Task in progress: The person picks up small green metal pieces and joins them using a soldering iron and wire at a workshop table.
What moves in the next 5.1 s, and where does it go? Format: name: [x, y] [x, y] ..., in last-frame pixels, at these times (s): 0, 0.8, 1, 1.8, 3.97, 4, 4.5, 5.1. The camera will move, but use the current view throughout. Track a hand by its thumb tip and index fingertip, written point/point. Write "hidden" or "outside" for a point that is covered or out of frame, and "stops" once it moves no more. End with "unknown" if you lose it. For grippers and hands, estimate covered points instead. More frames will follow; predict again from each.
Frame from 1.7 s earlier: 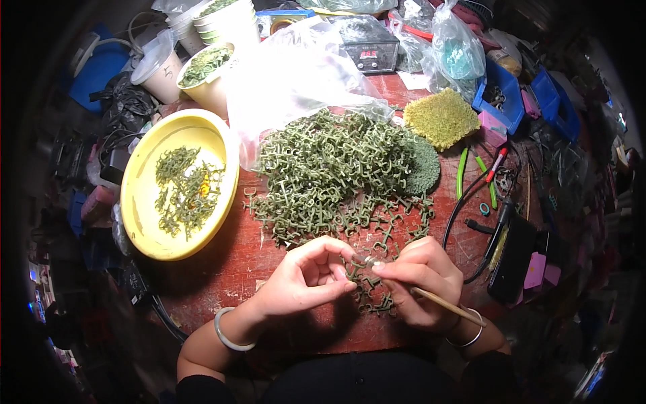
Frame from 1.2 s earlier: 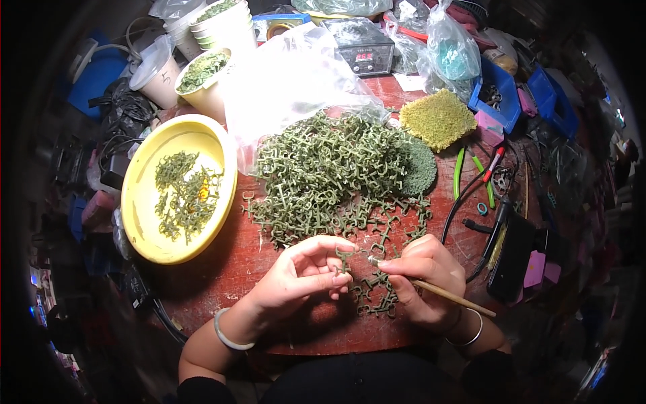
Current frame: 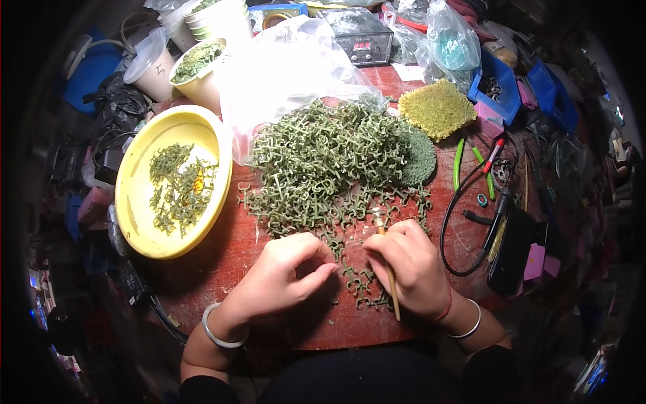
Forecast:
wooden-handled craft knife: [388, 265] [374, 287] [352, 292] [373, 276] [405, 246] [399, 249] [365, 265] [359, 271]
left hand: [333, 271]/[328, 262] [306, 290]/[304, 281] [297, 292]/[298, 284] [324, 286]/[323, 277] [316, 248]/[316, 238] [315, 247]/[315, 237] [318, 248]/[313, 241] [323, 243]/[322, 237]
right hand: [371, 256]/[369, 243] [355, 276]/[350, 267] [339, 282]/[331, 275] [359, 267]/[355, 263] [386, 240]/[388, 230] [383, 243]/[382, 233] [356, 259]/[344, 243] [350, 262]/[342, 252]

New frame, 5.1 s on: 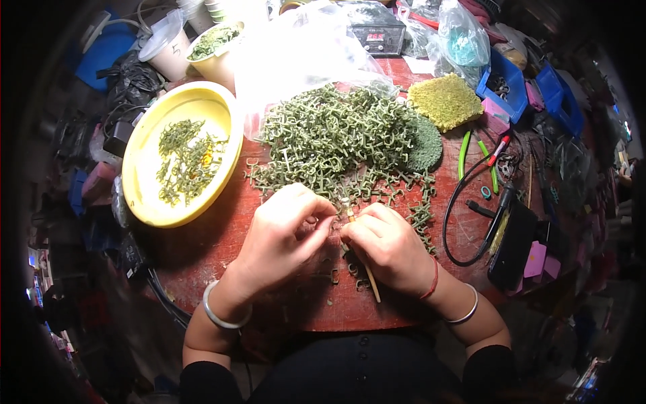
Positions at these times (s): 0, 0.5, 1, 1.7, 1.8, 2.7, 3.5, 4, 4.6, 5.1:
wooden-handled craft knife: [361, 252] [389, 245] [403, 253] [416, 259] [421, 259] [432, 254] [433, 229] stops
small green hooked piece: [337, 221] [355, 243] [342, 227] [343, 230] [343, 230] [342, 235] hidden hidden [301, 297] [301, 297]
left hand: [327, 221]/[327, 214] [346, 243]/[348, 232] [333, 235]/[339, 215] [338, 237]/[339, 220] [340, 236]/[341, 219] [334, 238]/[338, 229] [305, 264]/[310, 249] [305, 276]/[314, 253] [300, 272]/[301, 255] [303, 271]/[312, 251]
right hand: [353, 244]/[346, 232] [361, 244]/[366, 235] [378, 253]/[370, 223] [370, 254]/[375, 235] [373, 256]/[377, 235] [384, 255]/[383, 244] [402, 229]/[394, 219] [403, 235]/[396, 227] [400, 232]/[392, 225] [395, 234]/[391, 227]

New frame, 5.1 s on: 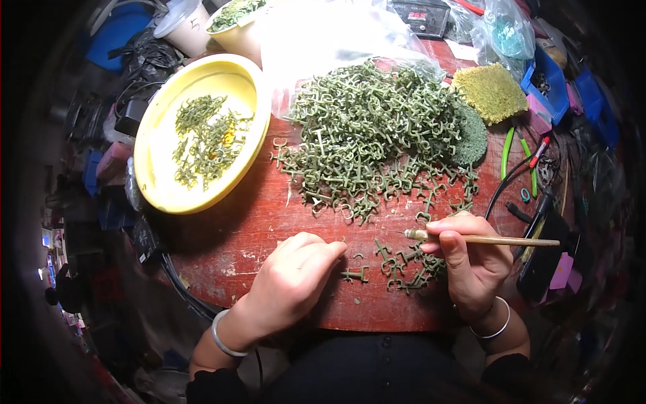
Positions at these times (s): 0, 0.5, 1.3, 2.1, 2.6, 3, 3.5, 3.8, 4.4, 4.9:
wooden-handled craft knife: [478, 239] [479, 241] [479, 242] [479, 245] [477, 242] [503, 248] [543, 238] [556, 240] [447, 257] [444, 263]
black soldering iron: [540, 214] [540, 214] [540, 214] [540, 214] [540, 214] [540, 214] [542, 213] [559, 210] [399, 238] [409, 250]
small green forked piece: [354, 275] [354, 275] [354, 275] [354, 275] [355, 274] [356, 273] [355, 271] [352, 271] [351, 265] [351, 261]
left hand: [330, 266]/[342, 246] [327, 258]/[343, 238] [336, 260]/[341, 247] [327, 254]/[331, 239] [335, 281]/[339, 267] [328, 277]/[337, 270] [333, 279]/[338, 268] [331, 277]/[336, 270] [326, 270]/[334, 261] [324, 270]/[334, 261]
right hand: [437, 236]/[433, 227] [436, 237]/[433, 228] [435, 239]/[433, 230] [435, 243]/[431, 233] [431, 239]/[429, 232] [455, 225]/[457, 210] [537, 211]/[548, 219] [550, 209]/[557, 217] [422, 261]/[433, 232] [420, 267]/[429, 241]

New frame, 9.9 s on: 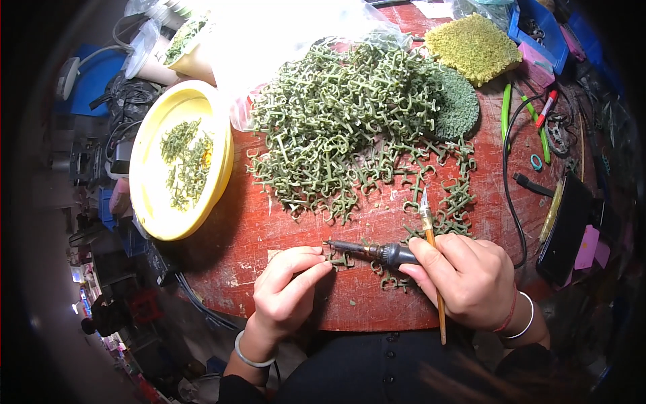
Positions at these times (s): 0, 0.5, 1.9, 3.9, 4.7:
wooden-handled craft knife: [435, 265] [440, 258] [475, 247] [483, 248] [490, 248]
black soldering iron: [392, 255] [389, 248] [424, 226] [431, 224] [442, 224]
small green forked piece: hidden [339, 259] [335, 214] [335, 212] [327, 208]
tiny curved green fragment: [330, 248] [319, 238] hidden hidden hidden
right hand: [412, 271]/[420, 244] [409, 267]/[419, 235] [429, 246]/[450, 218] [434, 244]/[458, 216] [441, 246]/[465, 217]

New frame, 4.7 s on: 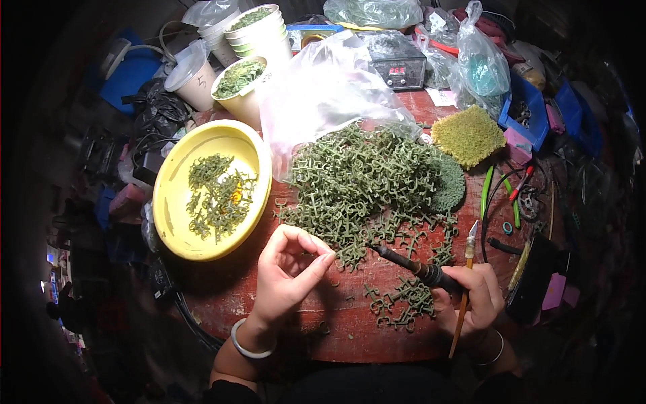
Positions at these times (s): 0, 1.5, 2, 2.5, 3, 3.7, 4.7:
wooden-handled craft knife: [465, 291] [464, 290] [467, 290] [467, 286] [464, 287] [521, 285] [559, 225]
black soldering iron: [429, 274] [426, 272] [431, 270] [433, 268] [428, 268] [518, 243] [531, 238]
small green forked piece: [341, 257] [337, 251] [212, 197] [218, 194] hidden hidden hidden
left hand: [327, 259]/[310, 245] [324, 253]/[309, 245] [205, 196]/[196, 200] [208, 199]/[204, 195] [202, 216]/[190, 214] unknown
right hand: [427, 290]/[447, 269] [425, 287]/[445, 266] [432, 287]/[449, 267] [432, 285]/[448, 265] [429, 286]/[445, 266] [513, 247]/[522, 236] [524, 245]/[534, 228]

